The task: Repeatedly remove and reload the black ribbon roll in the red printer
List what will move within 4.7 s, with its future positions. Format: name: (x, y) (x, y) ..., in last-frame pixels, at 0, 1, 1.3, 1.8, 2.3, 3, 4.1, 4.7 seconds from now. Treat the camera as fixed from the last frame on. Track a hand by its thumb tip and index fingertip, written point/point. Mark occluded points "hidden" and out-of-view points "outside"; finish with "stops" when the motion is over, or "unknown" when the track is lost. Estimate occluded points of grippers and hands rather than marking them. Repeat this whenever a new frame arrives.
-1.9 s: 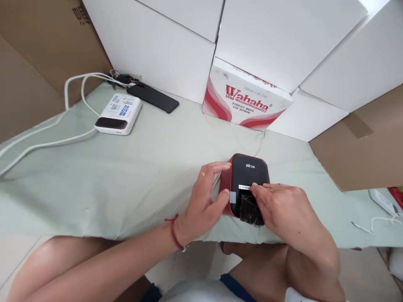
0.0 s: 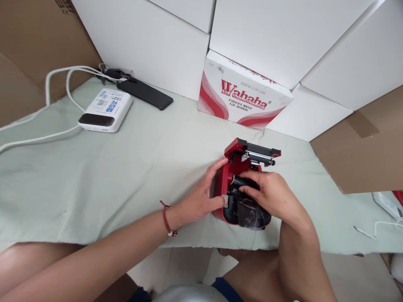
black ribbon roll with white end: (244, 184) (280, 211) (258, 195) (242, 186) (241, 190) (241, 190) (244, 186) (255, 187)
left hand: (229, 200)/(227, 160) (231, 199)/(229, 161) (231, 200)/(228, 161) (227, 200)/(227, 160) (229, 199)/(226, 158) (222, 196)/(234, 188) (228, 200)/(228, 159) (227, 200)/(226, 161)
right hand: (244, 185)/(237, 179) (281, 211)/(273, 209) (265, 199)/(254, 190) (246, 186)/(236, 181) (259, 166)/(262, 143) (259, 194)/(250, 193) (245, 180)/(237, 175) (259, 190)/(250, 179)

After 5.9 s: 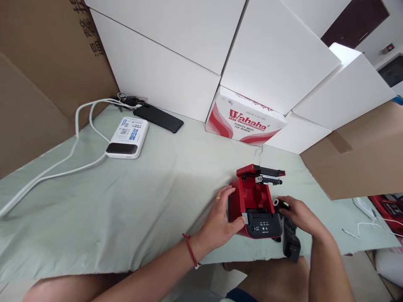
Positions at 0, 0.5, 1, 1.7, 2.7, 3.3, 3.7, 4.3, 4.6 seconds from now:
black ribbon roll with white end: (281, 206) (266, 202) (256, 205) (262, 220) (262, 220) (256, 204) (299, 205) (265, 249) (265, 249)
thin black ribbon roll: (292, 247) (292, 247) (292, 247) (292, 247) (292, 247) (292, 247) (292, 247) (293, 217) (293, 217)
left hand: (243, 218)/(237, 190) (242, 217)/(236, 191) (242, 217)/(236, 193) (242, 216)/(231, 184) (244, 215)/(233, 181) (243, 217)/(238, 183) stops
right hand: (284, 209)/(277, 200) (266, 204)/(256, 195) (254, 203)/(244, 202) (272, 199)/(266, 183) (275, 240)/(259, 233) (256, 199)/(250, 196) (296, 208)/(288, 198) (296, 215)/(293, 208) (294, 220)/(289, 212)

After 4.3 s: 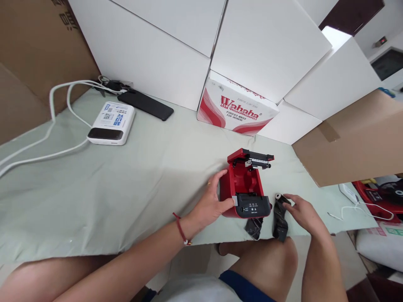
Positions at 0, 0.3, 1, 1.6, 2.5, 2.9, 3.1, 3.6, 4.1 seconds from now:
thin black ribbon roll: (282, 201) (283, 201) (247, 183) (258, 208) (258, 208) (258, 208) (258, 208) (258, 208) (245, 186)
left hand: (236, 200)/(227, 171) (237, 199)/(227, 171) (234, 200)/(228, 171) (235, 199)/(228, 171) (219, 196)/(242, 187) (233, 197)/(242, 187) (234, 197)/(235, 172) (235, 198)/(228, 163) (233, 199)/(229, 166)
right hand: (285, 200)/(283, 194) (283, 204)/(279, 198) (248, 186)/(239, 178) (267, 161)/(263, 146) (267, 198)/(248, 192) (269, 204)/(264, 193) (263, 209)/(255, 200) (282, 196)/(275, 190) (246, 185)/(241, 183)

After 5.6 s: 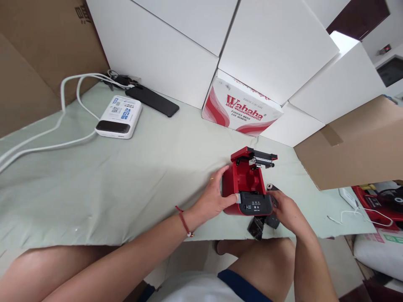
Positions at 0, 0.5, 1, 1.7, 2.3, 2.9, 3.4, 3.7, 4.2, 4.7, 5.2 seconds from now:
black ribbon roll with white end: (267, 210) (291, 208) (247, 184) (250, 184) (250, 184) (246, 173) (249, 190) (261, 209) stops
left hand: (237, 196)/(229, 166) (237, 195)/(229, 167) (236, 197)/(229, 168) (244, 215)/(258, 206) (246, 214)/(253, 208) (245, 215)/(252, 209) (245, 217)/(260, 204) (247, 219)/(258, 214) (246, 220)/(259, 216) (242, 217)/(256, 214) (226, 197)/(251, 185)
right hand: (268, 204)/(261, 195) (288, 215)/(278, 204) (249, 187)/(240, 185) (272, 175)/(262, 170) (266, 171)/(265, 169) (258, 169)/(251, 167) (261, 212)/(255, 211) (279, 187)/(273, 177) (266, 181)/(257, 172) (265, 195)/(252, 193) (268, 194)/(258, 187)

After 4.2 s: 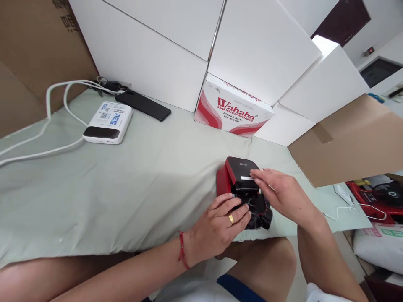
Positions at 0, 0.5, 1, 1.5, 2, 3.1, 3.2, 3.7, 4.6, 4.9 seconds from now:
black ribbon roll with white end: (251, 208) (251, 208) (251, 208) (249, 186) (245, 210) (240, 188) (239, 188) (239, 188) (267, 193) (266, 193)
left hand: (240, 221)/(252, 216) (235, 218)/(249, 214) (218, 199)/(243, 186) (229, 194)/(240, 183) (239, 197)/(230, 154) (229, 203)/(223, 158) (230, 202)/(224, 158) (232, 200)/(228, 158) stops
right hand: (258, 180)/(249, 172) (259, 195)/(246, 193) (261, 193)/(250, 187) (262, 189)/(255, 194) (257, 211)/(244, 214) (243, 185)/(234, 183) (240, 186)/(231, 181) (242, 188)/(237, 185) (267, 185)/(259, 177) (273, 193)/(268, 192)

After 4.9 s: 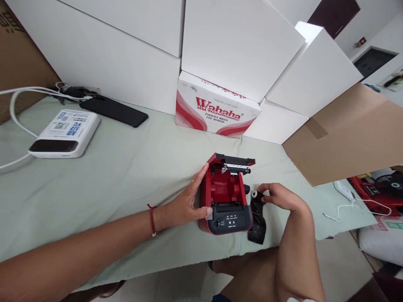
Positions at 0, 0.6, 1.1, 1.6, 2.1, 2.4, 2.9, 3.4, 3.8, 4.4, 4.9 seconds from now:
black ribbon roll with white end: (258, 198) (258, 238) (274, 241) (232, 190) (223, 195) (217, 197) (225, 225) (225, 225) (225, 225) (225, 225) (222, 195)
left hand: (213, 211)/(208, 163) (213, 210)/(209, 162) (214, 210)/(209, 163) (213, 210)/(209, 164) (215, 211)/(209, 165) (215, 211)/(209, 163) (214, 210)/(207, 162) (204, 201)/(221, 194) (212, 219)/(215, 174) (213, 212)/(211, 168) (213, 213)/(213, 172)
right hand: (265, 198)/(261, 197) (280, 199)/(284, 207) (275, 249)/(270, 238) (233, 193)/(226, 185) (228, 195)/(214, 190) (242, 209)/(225, 214) (239, 175)/(239, 155) (242, 202)/(234, 198) (245, 219)/(236, 203) (248, 229)/(238, 221) (230, 193)/(224, 189)

